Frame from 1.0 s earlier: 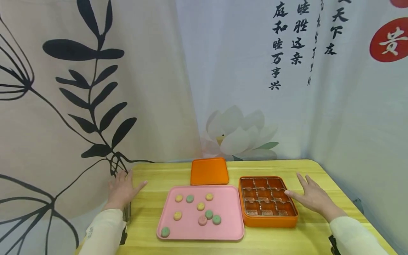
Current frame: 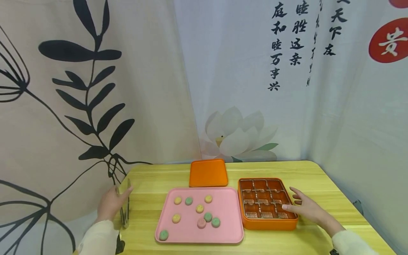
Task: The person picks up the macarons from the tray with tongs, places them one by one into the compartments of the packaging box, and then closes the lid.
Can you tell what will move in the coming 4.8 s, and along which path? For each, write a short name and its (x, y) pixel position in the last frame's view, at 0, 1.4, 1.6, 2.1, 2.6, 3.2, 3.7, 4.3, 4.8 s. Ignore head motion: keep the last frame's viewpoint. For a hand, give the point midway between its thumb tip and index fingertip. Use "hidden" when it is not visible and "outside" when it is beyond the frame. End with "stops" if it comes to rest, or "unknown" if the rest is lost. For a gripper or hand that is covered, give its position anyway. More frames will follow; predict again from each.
metal tongs: (125, 207) (124, 204) (124, 203) (124, 202) (125, 200) (124, 199) (129, 193) (142, 184) (155, 182)
left hand: (121, 186) (118, 205) (120, 205) (125, 209) (121, 211) (120, 209) (124, 204) (137, 192) (147, 189)

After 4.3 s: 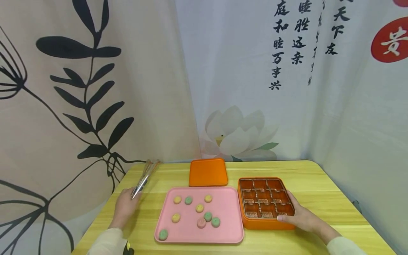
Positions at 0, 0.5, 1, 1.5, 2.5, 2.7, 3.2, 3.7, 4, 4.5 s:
metal tongs: (141, 183) (154, 181) (168, 183) (180, 193) (186, 204) (186, 204) (187, 202) (186, 201) (187, 198) (203, 196)
yellow macaron: (208, 198) (208, 198) (208, 198) (208, 198) (208, 198) (208, 198) (208, 197) (207, 196) (208, 193) (226, 191)
left hand: (136, 191) (146, 188) (158, 190) (168, 199) (173, 211) (174, 211) (173, 210) (172, 209) (173, 207) (189, 205)

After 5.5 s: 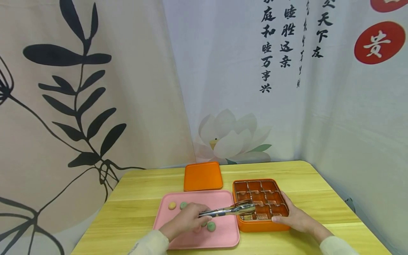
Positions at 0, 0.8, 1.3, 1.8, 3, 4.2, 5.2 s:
metal tongs: (225, 211) (209, 198) (188, 199) (160, 210) (144, 227) (152, 219) (195, 198)
yellow macaron: (171, 224) (171, 224) (171, 224) (171, 224) (171, 224) (176, 211) (219, 195)
left hand: (208, 218) (195, 206) (176, 204) (146, 217) (127, 234) (137, 227) (181, 205)

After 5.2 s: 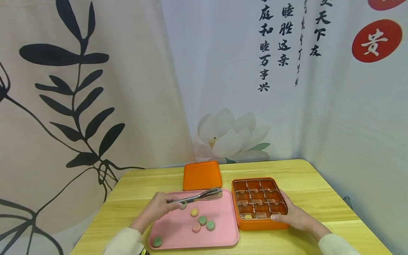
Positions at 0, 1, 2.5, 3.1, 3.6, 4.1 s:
metal tongs: (193, 198) (235, 202) (224, 195) (209, 193) (194, 196) (172, 201)
yellow macaron: (217, 194) (258, 201) (259, 216) stops
left hand: (179, 204) (219, 207) (210, 201) (196, 198) (182, 201) (158, 207)

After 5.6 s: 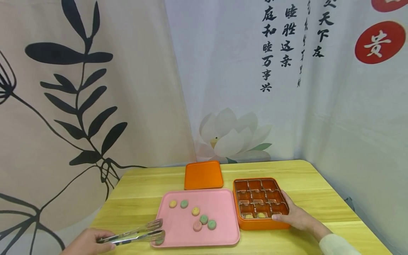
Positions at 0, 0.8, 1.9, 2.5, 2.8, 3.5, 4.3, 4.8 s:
metal tongs: (132, 235) (132, 237) (154, 218) (187, 201) (205, 195) (243, 193) (255, 199) (243, 192)
green macaron: (159, 240) (158, 237) (179, 212) (209, 198) (227, 193) (265, 192) (276, 214) (276, 214)
left hand: (114, 242) (113, 246) (138, 227) (172, 207) (190, 201) (226, 199) (238, 204) (226, 197)

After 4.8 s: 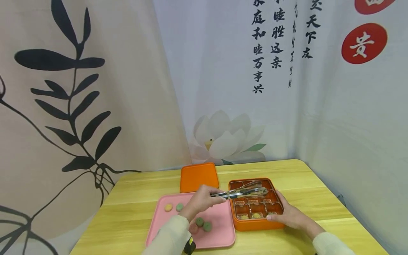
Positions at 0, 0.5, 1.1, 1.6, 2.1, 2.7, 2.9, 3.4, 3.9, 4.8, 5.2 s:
metal tongs: (238, 193) (216, 190) (200, 190) (188, 196) (176, 204) (166, 222) (165, 226) (165, 233) (167, 234) (164, 232) (166, 225)
pink macaron: (193, 229) (193, 229) (193, 229) (193, 229) (193, 229) (193, 229) (193, 229) (193, 229) (193, 229) (190, 225) (191, 217)
left hand: (221, 198) (200, 196) (185, 198) (173, 201) (161, 211) (150, 228) (149, 233) (150, 240) (150, 242) (148, 239) (151, 233)

